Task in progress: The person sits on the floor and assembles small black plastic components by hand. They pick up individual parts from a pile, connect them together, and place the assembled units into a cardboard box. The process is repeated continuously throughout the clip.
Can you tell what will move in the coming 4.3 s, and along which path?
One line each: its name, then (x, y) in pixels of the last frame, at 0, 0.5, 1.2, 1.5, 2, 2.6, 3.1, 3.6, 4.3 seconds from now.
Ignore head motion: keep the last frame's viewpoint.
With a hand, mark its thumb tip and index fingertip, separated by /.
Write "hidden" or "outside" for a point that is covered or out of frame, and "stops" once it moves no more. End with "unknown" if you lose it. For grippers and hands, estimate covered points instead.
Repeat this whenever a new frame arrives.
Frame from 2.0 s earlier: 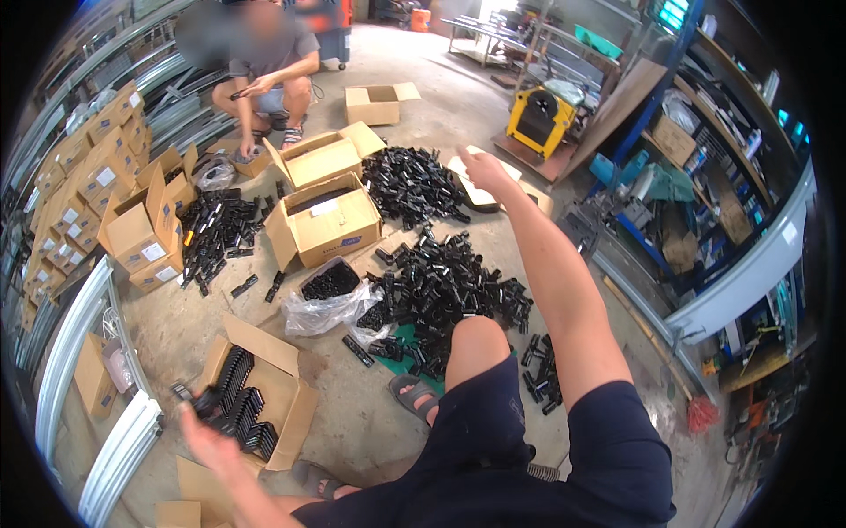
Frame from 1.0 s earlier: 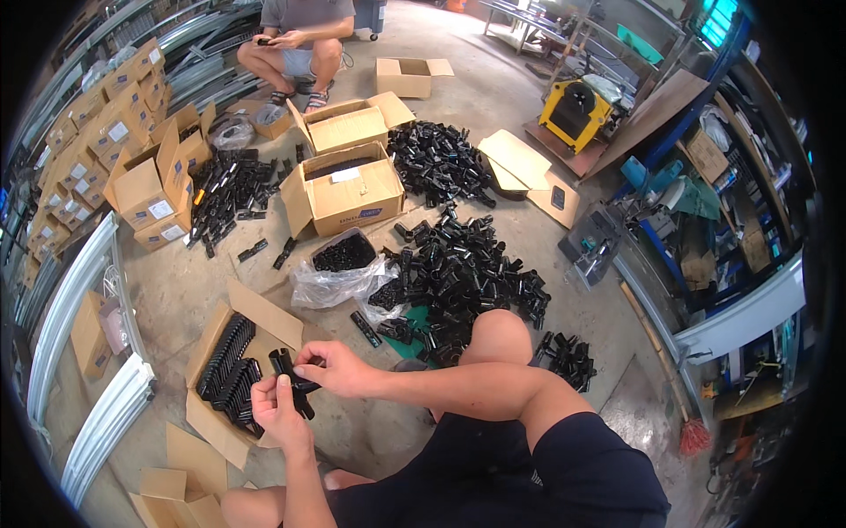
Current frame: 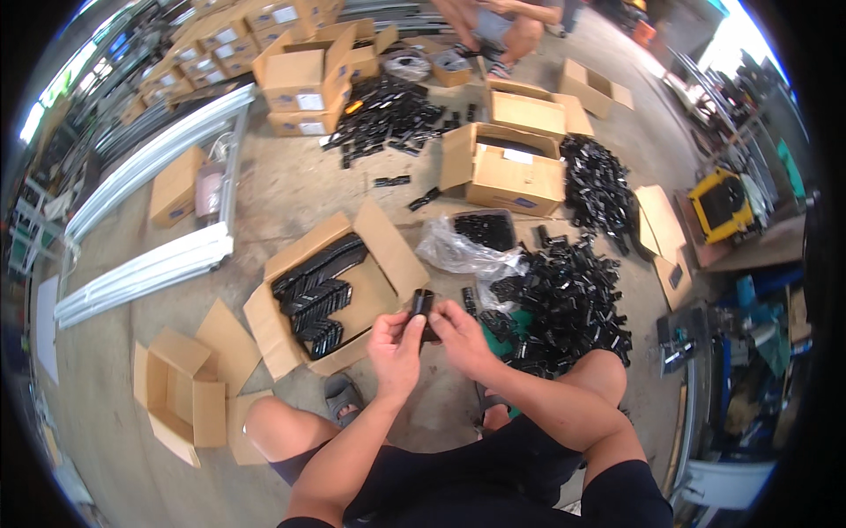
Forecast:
black T-shaped pipe connector: (420, 314) (424, 313) (430, 319) (426, 316) (424, 319) (430, 320) (421, 321) (420, 330) (413, 331)
left hand: (419, 319)/(412, 315) (420, 315)/(415, 312) (424, 324)/(415, 319) (418, 319)/(411, 317) (421, 322)/(413, 318) (424, 325)/(417, 319) (416, 328)/(407, 319) (413, 335)/(403, 326) (406, 334)/(401, 326)
right hand: (433, 314)/(431, 319) (436, 315)/(437, 316) (440, 311)/(433, 318) (439, 320)/(440, 315) (443, 322)/(441, 320) (442, 322)/(442, 321) (436, 331)/(439, 324) (429, 333)/(431, 335) (424, 333)/(425, 336)

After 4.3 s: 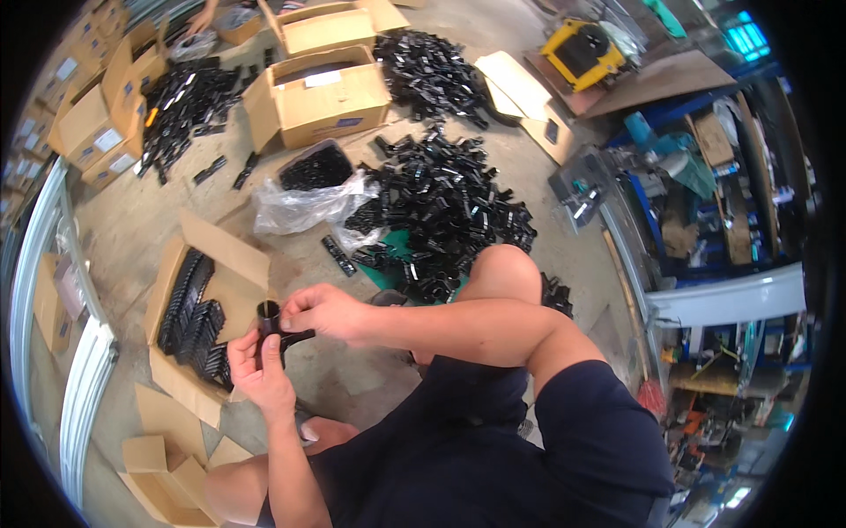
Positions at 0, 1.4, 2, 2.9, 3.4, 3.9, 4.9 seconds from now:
black T-shaped pipe connector: (272, 330) (287, 313) (286, 318) (303, 145) hidden hidden hidden
left hand: (267, 337)/(258, 332) (283, 320)/(278, 320) (284, 326)/(276, 324) (250, 314)/(264, 307) (319, 325)/(325, 329) (265, 348)/(263, 340) (313, 345)/(316, 354)
right hand: (283, 326)/(287, 327) (296, 309)/(296, 309) (299, 315)/(299, 316) (344, 168)/(345, 148) (559, 289)/(561, 292) (503, 214)/(499, 200) (336, 400)/(320, 389)

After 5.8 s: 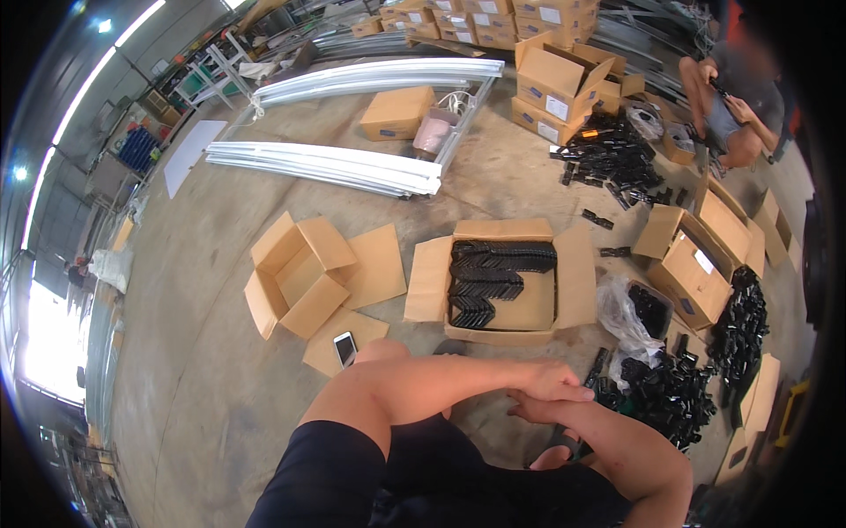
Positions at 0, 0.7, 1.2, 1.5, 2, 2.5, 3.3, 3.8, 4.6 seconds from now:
left hand: (590, 397)/(561, 401) (573, 395)/(559, 398) (562, 385)/(549, 391) (566, 382)/(555, 386) (524, 359)/(520, 336) (542, 361)/(557, 340) (512, 382)/(507, 360) (508, 383)/(507, 361) (498, 374)/(494, 352)
right hand: (510, 414)/(509, 391) (506, 405)/(504, 387) (487, 402)/(483, 383) (499, 401)/(497, 382) (592, 329)/(596, 306) (433, 189)/(402, 155) (468, 217)/(484, 137) (482, 233)/(487, 163) (535, 290)/(557, 237)

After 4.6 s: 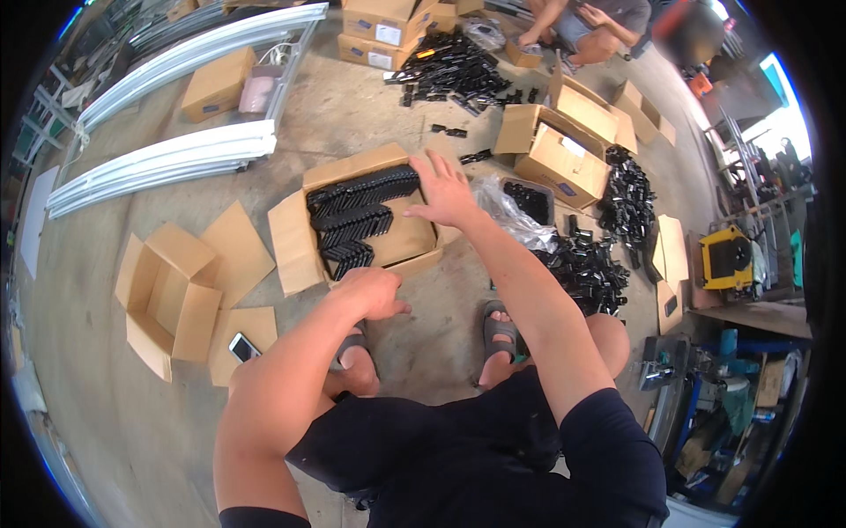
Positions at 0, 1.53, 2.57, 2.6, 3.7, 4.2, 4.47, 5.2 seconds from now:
left hand: (408, 312)/(392, 291) (432, 285)/(420, 267) (439, 296)/(433, 269) (436, 288)/(431, 262) (283, 328)/(286, 316) (268, 330)/(273, 321) (263, 334)/(269, 325) (354, 232)/(358, 192)
right hand: (409, 214)/(416, 155) (368, 173)/(375, 148) (440, 243)/(449, 225) (445, 239)/(454, 221) (579, 179)/(587, 179) (557, 168)/(580, 149) (565, 162)/(572, 173) (512, 227)/(520, 219)

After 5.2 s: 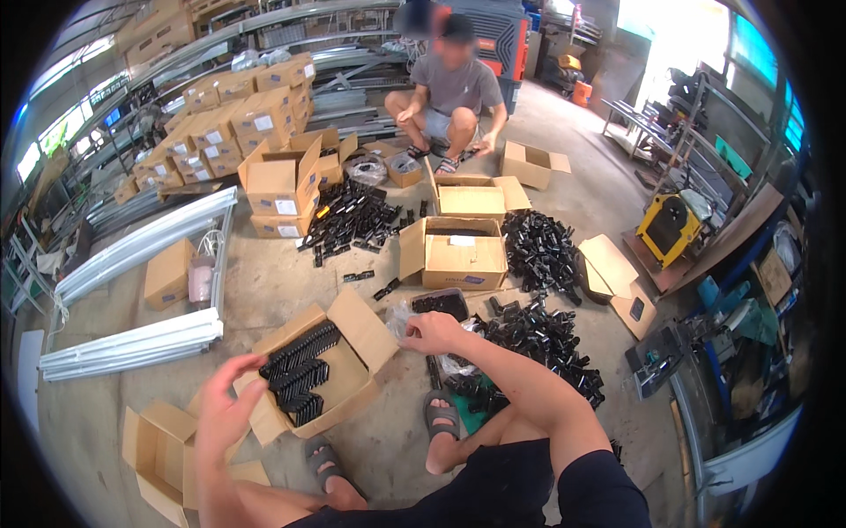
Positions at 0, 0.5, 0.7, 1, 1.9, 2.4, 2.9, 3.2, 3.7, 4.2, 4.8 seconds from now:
left hand: (256, 386)/(252, 360) (314, 431)/(303, 402) (318, 441)/(307, 408) (318, 441)/(311, 400) (324, 450)/(318, 401) (164, 350)/(142, 350) (128, 378)/(105, 379) (152, 368)/(133, 356) (270, 423)/(259, 404) (287, 413)/(277, 394) (370, 487)/(358, 487)
right hand: (403, 344)/(412, 333) (348, 359)/(358, 320) (349, 356)/(362, 313) (350, 350)/(359, 312) (354, 353)/(359, 315) (366, 362)/(367, 324) (366, 368)/(367, 329) (369, 367)/(374, 336) (392, 409)/(401, 400) (362, 448)/(355, 435) (370, 453)/(376, 440)

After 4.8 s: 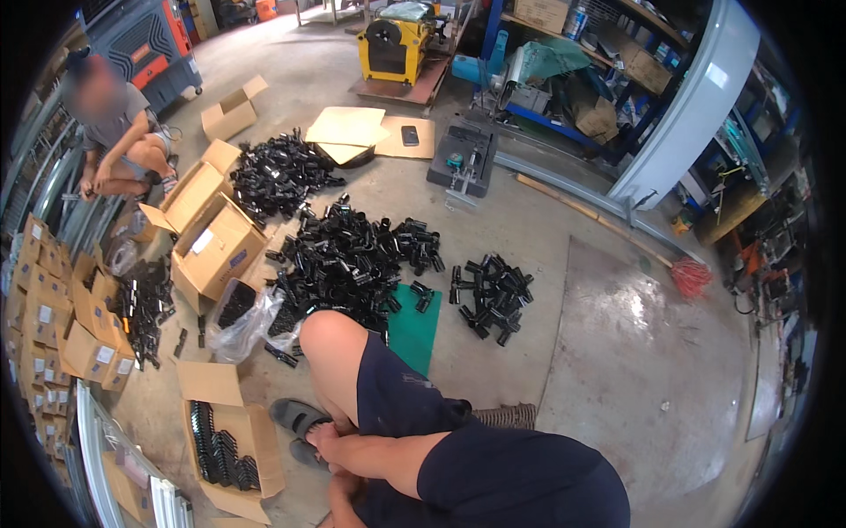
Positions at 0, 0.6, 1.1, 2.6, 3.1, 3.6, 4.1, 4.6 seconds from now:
left hand: (355, 471)/(351, 477) (346, 461)/(345, 480) (334, 458)/(337, 457) (333, 461)/(331, 459) (335, 452)/(343, 461) (343, 449)/(353, 465) (340, 447)/(348, 469) (340, 449)/(346, 471)
right hand: (317, 453)/(312, 439) (328, 442)/(315, 433) (335, 443)/(329, 432) (339, 430)/(341, 417) (344, 440)/(350, 429) (336, 441)/(344, 431) (225, 406)/(201, 371) (229, 400)/(209, 371)

